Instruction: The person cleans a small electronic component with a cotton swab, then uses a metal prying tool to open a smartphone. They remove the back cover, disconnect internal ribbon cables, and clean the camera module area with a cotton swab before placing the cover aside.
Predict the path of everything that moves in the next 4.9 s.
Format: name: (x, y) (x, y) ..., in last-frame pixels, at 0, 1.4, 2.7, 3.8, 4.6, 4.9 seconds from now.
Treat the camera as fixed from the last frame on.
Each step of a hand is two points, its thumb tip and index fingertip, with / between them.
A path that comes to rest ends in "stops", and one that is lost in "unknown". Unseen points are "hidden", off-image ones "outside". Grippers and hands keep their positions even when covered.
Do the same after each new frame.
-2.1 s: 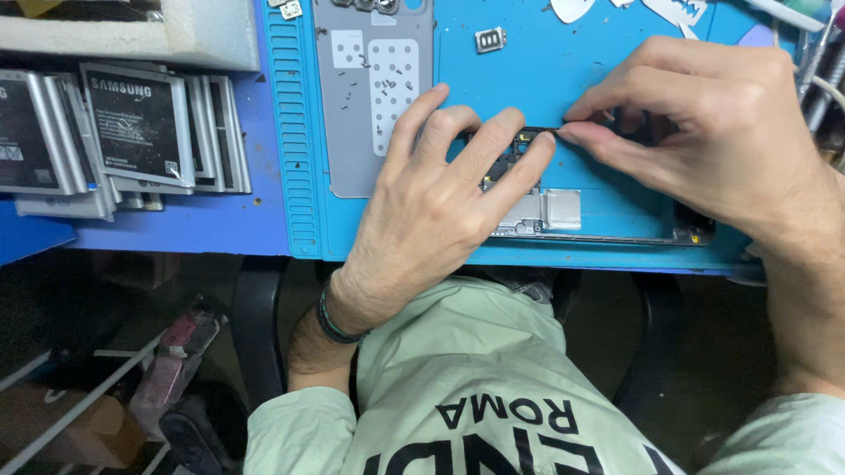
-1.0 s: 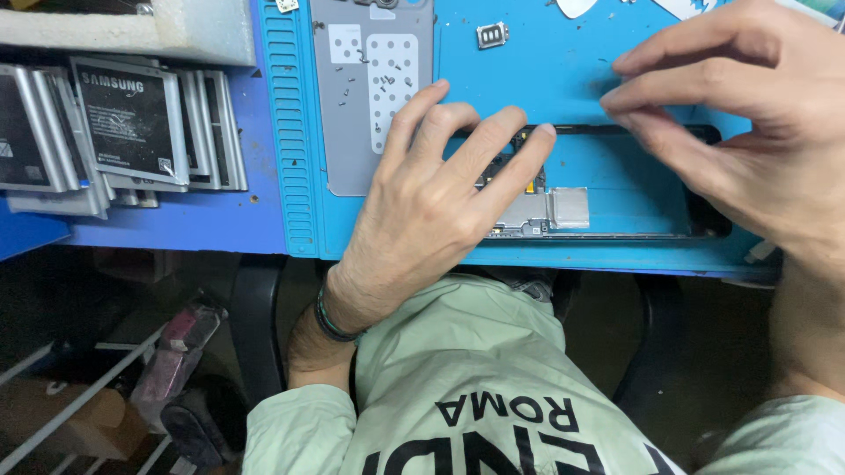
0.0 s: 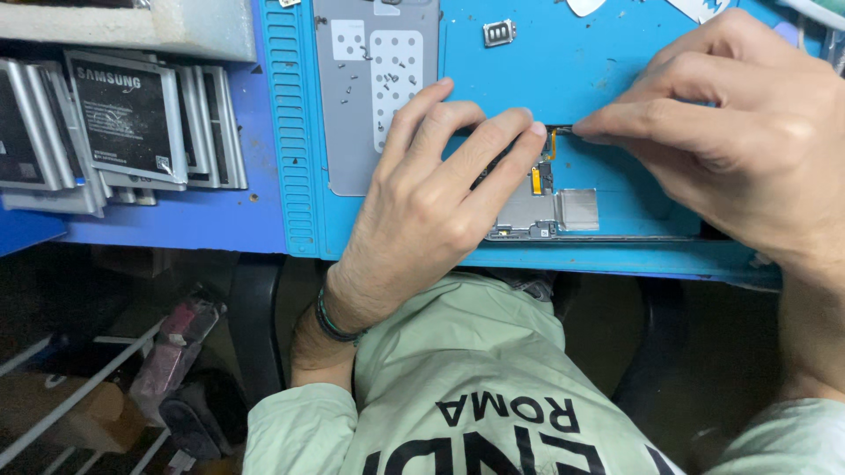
left hand: (509, 138)/(533, 128) (523, 149)/(539, 128) (533, 145)/(541, 130) (515, 139)/(533, 133) stops
right hand: (601, 113)/(582, 118) (586, 112)/(574, 117) (622, 132)/(590, 124) (626, 142)/(594, 124) (576, 141)/(639, 138) (626, 144)/(587, 124)

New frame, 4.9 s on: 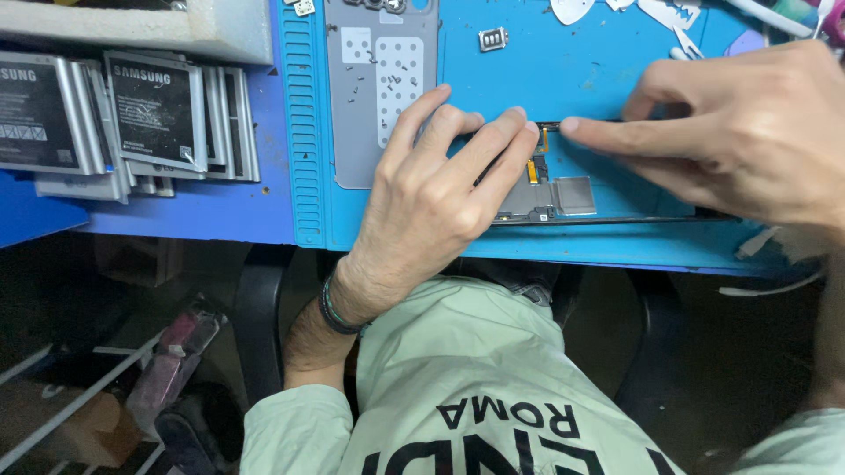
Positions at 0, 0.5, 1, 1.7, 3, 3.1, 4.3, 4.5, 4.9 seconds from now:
black phone midframe: (591, 172) (593, 169) (602, 176) (611, 182) (590, 246) (590, 245) (590, 234) stops
metal prying tool: hidden hidden (771, 130) (771, 130) (818, 161) outside (749, 210) (752, 208) (749, 200)
small silver and black speaker module: hidden hidden (700, 143) (715, 149) (594, 161) (595, 161) (593, 152) stops
left hand: (512, 133)/(528, 128) (512, 133)/(528, 124) (514, 139)/(532, 131) (512, 155)/(565, 120) (561, 267)/(568, 218) (567, 267)/(567, 218) (570, 263)/(569, 202) stops
right hand: (615, 140)/(579, 122) (578, 140)/(633, 147) (832, 127)/outside (677, 227)/(690, 228) (812, 192)/(815, 205) outside/(840, 218) (644, 173)/(682, 180) (644, 176)/(683, 180) (633, 174)/(672, 177)

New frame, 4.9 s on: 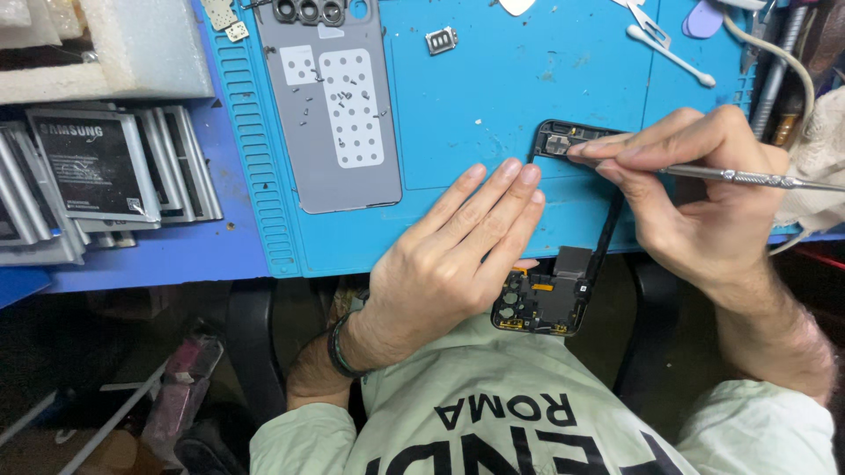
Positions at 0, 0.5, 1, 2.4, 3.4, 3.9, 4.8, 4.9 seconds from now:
metal prying tool: (720, 174) (715, 184) (716, 174) (702, 198) (722, 178) (771, 138) outside outside
small silver and black speaker module: (556, 144) (557, 145) (556, 146) (555, 147) (560, 147) (560, 154) (566, 153) (572, 153)
right hand: (602, 159)/(640, 159) (596, 167)/(630, 166) (590, 158)/(610, 161) (594, 169)/(619, 173) (624, 159)/(674, 162) (792, 158)/(787, 185) outside outside

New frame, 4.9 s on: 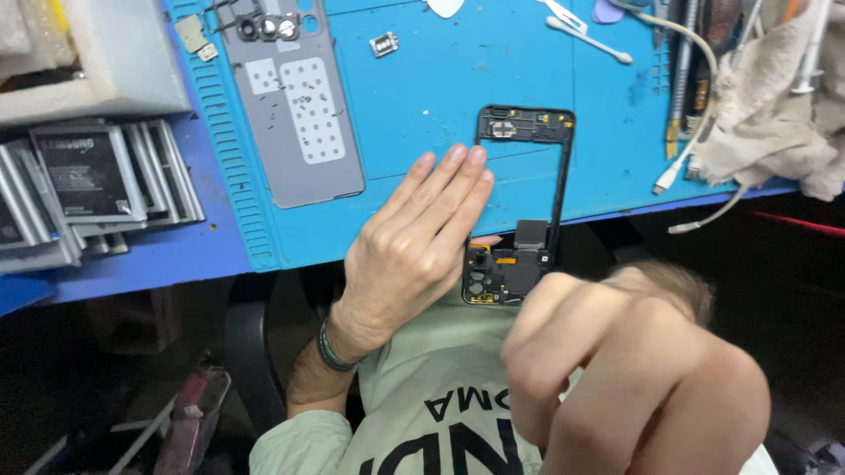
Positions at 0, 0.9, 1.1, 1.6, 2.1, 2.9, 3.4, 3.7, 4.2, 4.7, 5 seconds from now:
small silver and black speaker module: (503, 129) (511, 129) (507, 132) (501, 134) (500, 130) (435, 74) stops
white cotton swab: (589, 40) (589, 40) (589, 40) (589, 40) (589, 40) (589, 40) (589, 40) (589, 40) (588, 49) (562, 107) (546, 122)
right hand: outside/(663, 454) outside/(781, 463) outside/(745, 457) (550, 137)/(561, 121) (520, 117)/(522, 114) (451, 59)/(446, 55) (605, 82)/(605, 74) (645, 103)/(649, 92) (612, 64)/(617, 52) (543, 110)/(553, 102) (540, 111)/(540, 114)

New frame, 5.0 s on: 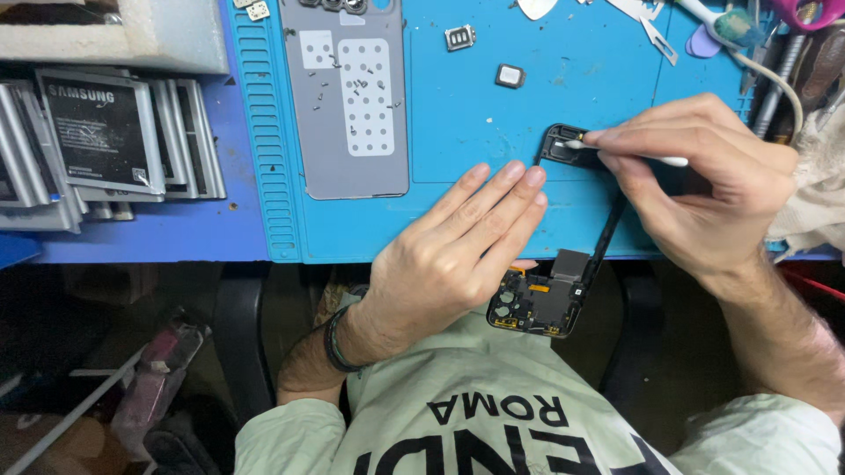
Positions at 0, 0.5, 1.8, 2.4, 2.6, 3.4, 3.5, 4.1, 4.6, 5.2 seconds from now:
white cotton swab: (626, 153) (607, 161) (587, 154) (564, 150) (568, 147) (696, 180) (698, 178) (582, 150) (567, 151) (573, 153)
left hand: (548, 252)/(543, 199) (542, 246)/(543, 197) (531, 227)/(544, 196) (538, 241)/(540, 201) (537, 239)/(542, 199) (549, 254)/(545, 197) (548, 254)/(544, 198) (547, 249)/(543, 201) (539, 239)/(545, 200) (540, 239)/(542, 201)
right hand: (612, 135)/(612, 138) (598, 137)/(591, 145) (635, 174)/(609, 150) (577, 156)/(579, 152) (595, 146)/(581, 136) (698, 188)/(684, 174) (700, 187)/(686, 172) (609, 147)/(588, 140) (575, 137)/(587, 152) (585, 141)/(592, 150)

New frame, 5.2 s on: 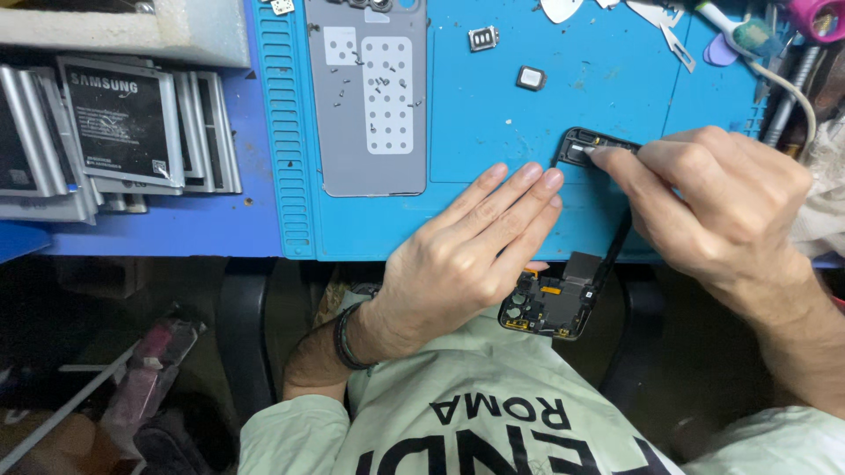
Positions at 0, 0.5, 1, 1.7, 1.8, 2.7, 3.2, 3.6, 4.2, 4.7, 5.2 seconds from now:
white cotton swab: (594, 153) (592, 148) (584, 146) (616, 134) (631, 120) (713, 122) (720, 126) (725, 130) (734, 135) stops
small speaker module with three slots: (483, 38) (483, 38) (483, 38) (483, 38) (483, 38) (483, 38) (485, 38) (484, 45) (483, 56) (663, 124) (617, 149)
left hand: (555, 239)/(558, 201) (555, 245)/(556, 201) (557, 248)/(556, 202) (557, 252)/(558, 201) (558, 249)/(558, 201) (564, 256)/(561, 201) (545, 243)/(555, 202) (558, 262)/(559, 203) (565, 270)/(563, 205) (568, 259)/(565, 201) (567, 262)/(564, 201)
right hand: (603, 141)/(610, 151) (635, 147)/(595, 142) (616, 147)/(588, 142) (621, 115)/(602, 147) (633, 114)/(596, 134) (673, 96)/(677, 95) (506, 34)/(506, 12) unknown

